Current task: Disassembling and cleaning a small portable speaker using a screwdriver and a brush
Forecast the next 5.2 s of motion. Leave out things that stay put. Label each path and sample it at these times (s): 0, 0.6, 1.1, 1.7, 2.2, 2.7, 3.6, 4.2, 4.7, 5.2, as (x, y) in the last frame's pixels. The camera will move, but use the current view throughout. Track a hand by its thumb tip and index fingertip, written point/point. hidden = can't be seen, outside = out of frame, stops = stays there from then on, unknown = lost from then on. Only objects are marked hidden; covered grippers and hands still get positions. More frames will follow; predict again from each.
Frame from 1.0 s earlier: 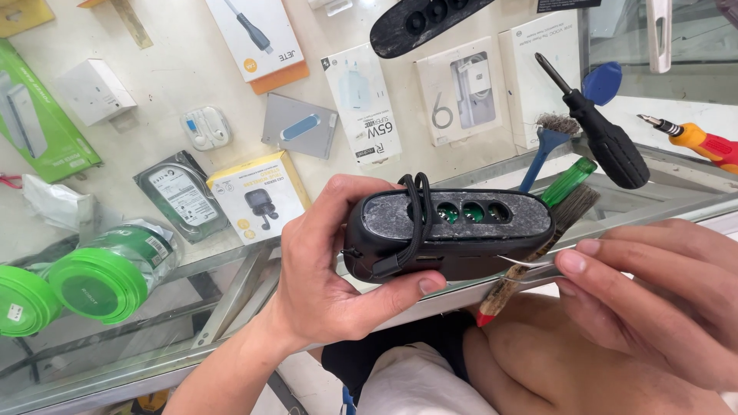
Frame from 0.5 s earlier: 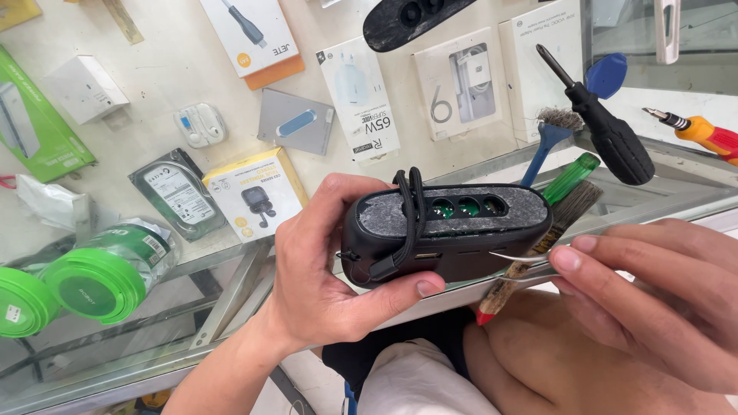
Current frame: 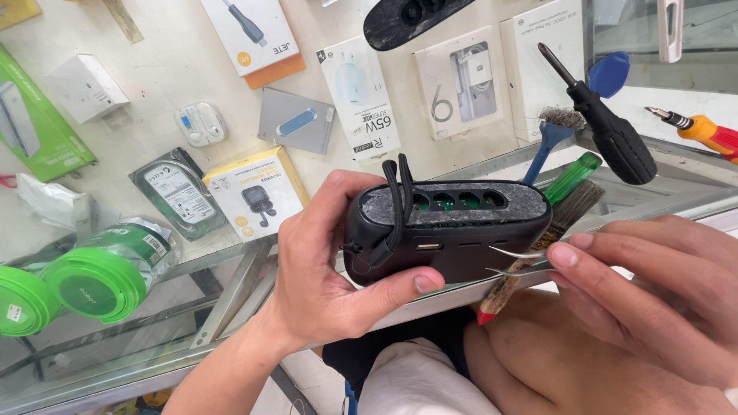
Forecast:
black portable speaker with wrist strap: (447, 232) (444, 221) (456, 224) (461, 235) (466, 233) (467, 230) (475, 220) (472, 217) (476, 216) (451, 191)
curved metal tweezers: (530, 262) (530, 267) (536, 282) (534, 294) (523, 297) (524, 282) (492, 264) (488, 259) (502, 262) (516, 265)
left hand: (436, 275)/(386, 203) (421, 254)/(384, 196) (438, 270)/(408, 195) (414, 265)/(415, 212) (414, 261)/(420, 216) (413, 259)/(419, 215) (414, 232)/(428, 198) (428, 240)/(417, 195) (423, 241)/(430, 202) (406, 242)/(394, 182)
right hand: (564, 268)/(562, 242) (572, 281)/(564, 257) (571, 293)/(571, 265) (554, 315)/(570, 281) (569, 315)/(556, 289) (564, 289)/(557, 263) (504, 263)/(514, 250) (497, 260)/(513, 254) (514, 263)/(519, 247) (539, 267)/(555, 244)

